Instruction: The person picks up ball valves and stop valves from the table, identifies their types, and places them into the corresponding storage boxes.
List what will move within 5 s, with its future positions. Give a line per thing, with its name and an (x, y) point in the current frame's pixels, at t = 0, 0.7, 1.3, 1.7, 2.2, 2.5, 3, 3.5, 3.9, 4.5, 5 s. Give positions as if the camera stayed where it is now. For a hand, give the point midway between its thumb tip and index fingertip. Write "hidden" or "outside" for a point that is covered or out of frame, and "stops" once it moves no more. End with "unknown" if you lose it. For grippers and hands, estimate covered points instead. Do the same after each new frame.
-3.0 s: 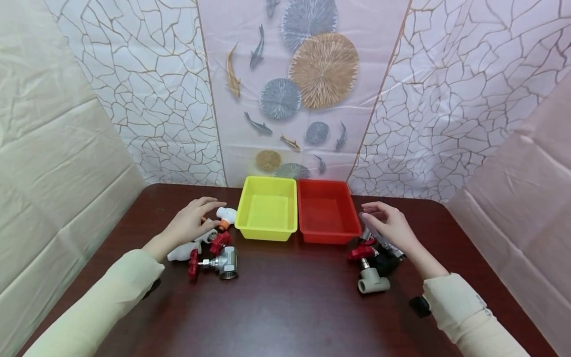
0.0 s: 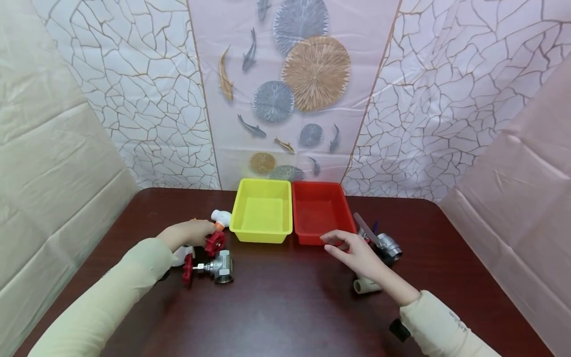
white plastic stop valve with red handwheel: (210, 240) (215, 235) (235, 226) (244, 224) (254, 215) (260, 207) (267, 193) (268, 187) (267, 186) (265, 191) (264, 194)
left hand: (215, 243) (225, 241) (245, 231) (251, 229) (257, 218) (264, 209) (272, 198) (276, 190) (277, 189) (274, 197) (272, 198)
right hand: (327, 243) (316, 237) (303, 215) (295, 209) stops

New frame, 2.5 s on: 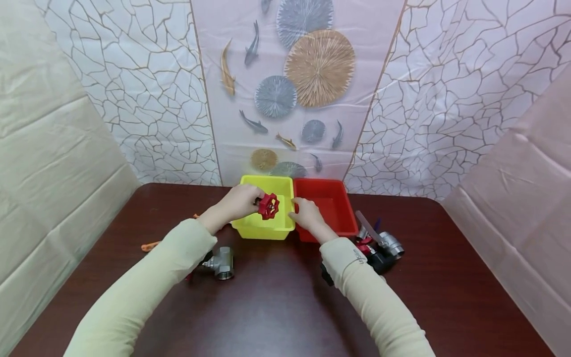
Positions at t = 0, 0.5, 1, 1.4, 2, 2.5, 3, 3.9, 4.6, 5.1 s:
white plastic stop valve with red handwheel: (261, 204) (270, 191) (271, 184) (270, 183) (268, 188) (266, 191) (267, 195) (267, 200) (269, 201) (265, 204)
left hand: (265, 206) (273, 196) (278, 188) (278, 186) (276, 195) (274, 195) (273, 196) stops

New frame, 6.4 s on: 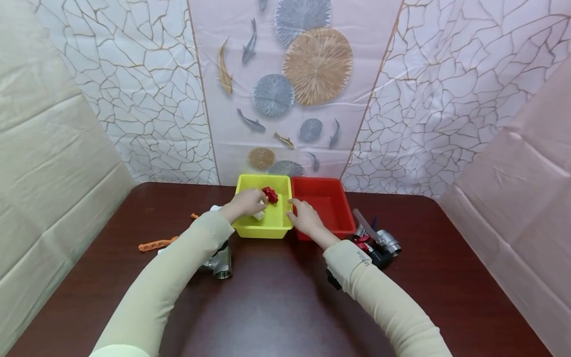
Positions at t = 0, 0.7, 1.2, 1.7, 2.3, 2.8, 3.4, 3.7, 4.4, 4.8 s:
left hand: (273, 205) (270, 211) (251, 210) (224, 217) (204, 220) (184, 220) (154, 222) (156, 222) (162, 227) (165, 230)
right hand: (294, 207) (295, 213) (296, 219) (284, 232) (259, 258) (239, 261) (220, 268) (217, 268) stops

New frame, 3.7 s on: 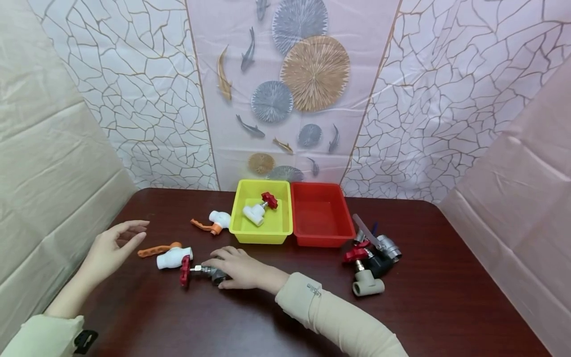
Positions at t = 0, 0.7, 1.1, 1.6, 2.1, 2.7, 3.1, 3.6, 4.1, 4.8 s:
metal stop valve with red handwheel: (206, 271) (205, 271) (206, 270) (205, 270) (211, 272) (222, 260) (243, 251) (257, 254) (271, 247) (273, 241)
left hand: (156, 227) (162, 232) (165, 234) (166, 234) (167, 235) (174, 235) (186, 236) (214, 222) (234, 216) (241, 216)
right hand: (216, 273) (213, 273) (213, 274) (213, 274) (219, 275) (230, 265) (248, 255) (263, 261) (275, 253) (279, 247)

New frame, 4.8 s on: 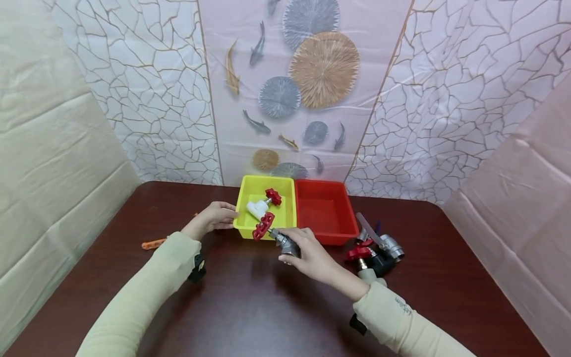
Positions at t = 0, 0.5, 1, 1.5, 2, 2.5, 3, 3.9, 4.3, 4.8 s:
metal stop valve with red handwheel: (279, 238) (277, 221) (272, 202) (269, 194) (268, 192) (264, 195) (262, 198) (262, 204) stops
right hand: (283, 244) (281, 227) (277, 206) (275, 199) (272, 196) (268, 198) (267, 202) (269, 208) stops

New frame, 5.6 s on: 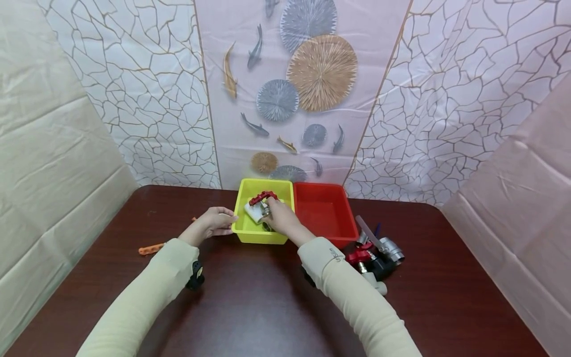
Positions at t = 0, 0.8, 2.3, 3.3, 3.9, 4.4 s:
left hand: (244, 216) (244, 217) (258, 249) (311, 258) (337, 262) (367, 276)
right hand: (270, 211) (293, 206) (357, 215) (404, 225) (422, 232) (428, 234)

